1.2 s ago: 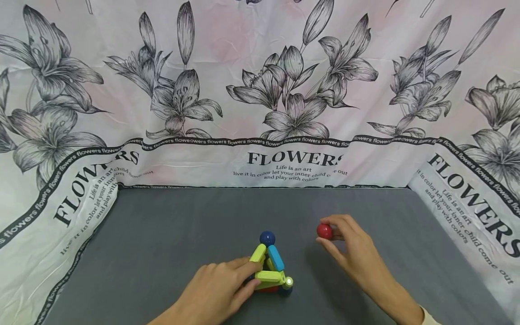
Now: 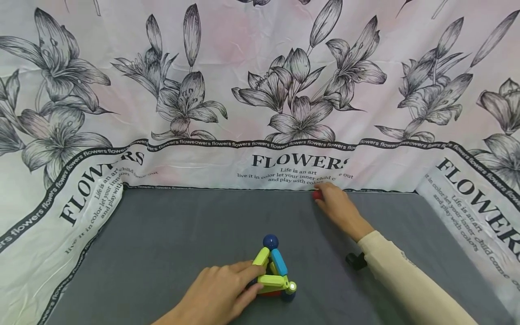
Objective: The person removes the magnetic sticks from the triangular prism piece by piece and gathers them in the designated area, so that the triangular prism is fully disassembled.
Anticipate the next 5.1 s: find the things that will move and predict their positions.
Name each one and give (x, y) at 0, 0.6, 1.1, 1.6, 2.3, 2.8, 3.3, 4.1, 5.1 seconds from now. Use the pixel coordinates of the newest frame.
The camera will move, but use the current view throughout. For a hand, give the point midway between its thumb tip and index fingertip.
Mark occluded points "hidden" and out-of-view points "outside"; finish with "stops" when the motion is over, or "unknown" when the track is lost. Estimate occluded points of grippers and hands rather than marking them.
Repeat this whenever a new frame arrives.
short blue magnetic stick: (279, 262) (279, 262) (279, 262) (277, 260) (284, 258) (292, 253) (302, 236) (296, 204) (293, 197)
right hand: (319, 192) (320, 193) (298, 231) (278, 257) (282, 257) (288, 251) (303, 237) (299, 205) (299, 198)

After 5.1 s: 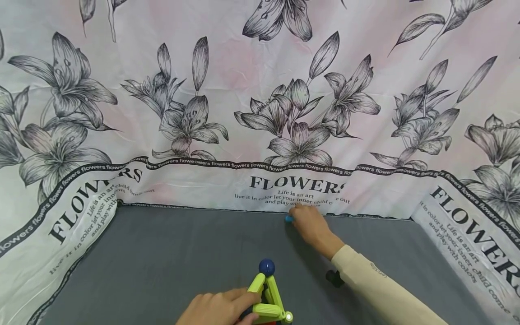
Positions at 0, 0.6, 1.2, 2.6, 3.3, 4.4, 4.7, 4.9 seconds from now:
short lime-green magnetic stick: (267, 310) (267, 310) (267, 310) (264, 300) (290, 245) (290, 231) stops
magnetic stick-and-ball triangular prism: (266, 301) (265, 300) (261, 299) (256, 296) (263, 298) stops
right hand: (296, 219) (289, 220) (268, 293) (262, 304) (293, 247) (298, 232) stops

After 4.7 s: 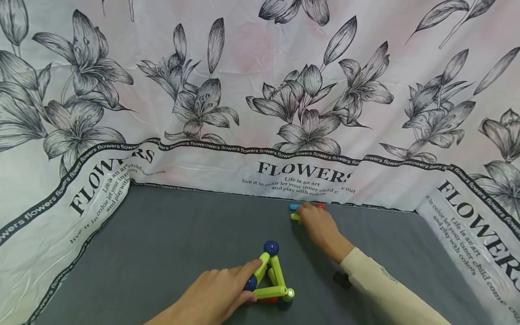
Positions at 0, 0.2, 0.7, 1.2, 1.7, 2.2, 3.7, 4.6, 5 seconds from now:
short lime-green magnetic stick: (289, 294) (289, 294) (289, 294) (289, 294) (289, 294) (291, 293) (303, 294) (297, 229) (296, 226)
right hand: (303, 219) (301, 218) (301, 218) (298, 252) (293, 293) (285, 297) (297, 293) (301, 229) (299, 225)

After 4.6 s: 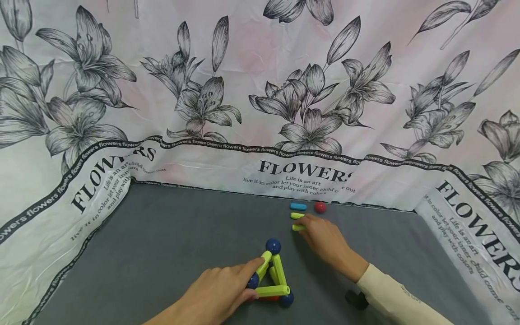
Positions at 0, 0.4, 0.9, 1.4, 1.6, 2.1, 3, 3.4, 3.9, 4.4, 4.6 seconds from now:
long lime-green magnetic stick: (272, 291) (272, 291) (272, 291) (272, 291) (272, 291) hidden hidden (258, 310) (290, 291) (340, 240) (343, 228)
dark blue magnetic ball: (273, 246) (273, 246) (273, 246) (273, 246) (273, 246) (273, 246) (273, 246) (273, 246) (273, 247) (275, 251) (277, 256)
magnetic stick-and-ball triangular prism: (271, 275) (271, 275) (271, 275) (271, 275) (270, 275) (268, 271) (269, 271) (270, 272) (264, 277) (262, 278) (260, 281)
left hand: (268, 278) (267, 278) (268, 278) (267, 277) (266, 277) (267, 278) (267, 279) (266, 278) (264, 276) (258, 271) (257, 269)
right hand: (302, 228) (300, 224) (301, 225) (290, 247) (282, 275) (264, 295) (263, 303) (262, 309) (282, 293) (336, 242) (342, 230)

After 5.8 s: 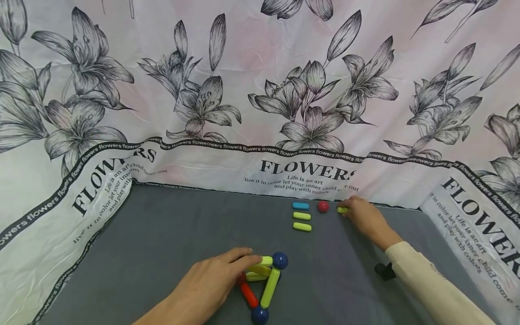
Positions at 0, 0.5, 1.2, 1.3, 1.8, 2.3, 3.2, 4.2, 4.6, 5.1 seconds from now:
dark blue magnetic ball: (279, 260) (279, 260) (280, 262) (280, 262) (279, 262) (278, 262) (285, 261) (304, 248) (328, 224) (327, 220)
right hand: (343, 211) (318, 228) (283, 265) (282, 265) (280, 264) (279, 263) (283, 263) (302, 248) (325, 226) (327, 220)

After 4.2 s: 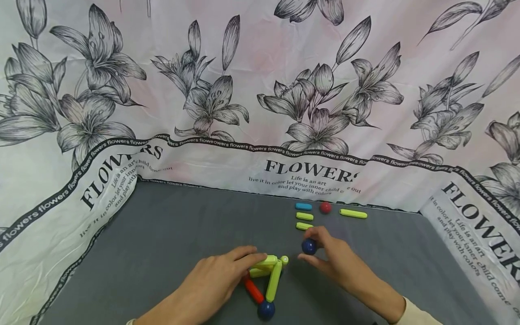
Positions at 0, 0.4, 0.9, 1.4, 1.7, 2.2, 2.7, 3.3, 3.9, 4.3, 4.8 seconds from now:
dark blue magnetic ball: (309, 246) (332, 224) (330, 220) stops
short lime-green magnetic stick: (284, 260) (284, 260) (284, 260) (284, 260) (284, 260) (284, 260) (285, 260) (290, 261) (290, 264) (297, 255) (303, 240)
right hand: (307, 247) (329, 226) (330, 221) (326, 221) (328, 221) (297, 254) (281, 265) (284, 264) (287, 266) (295, 256) (303, 240)

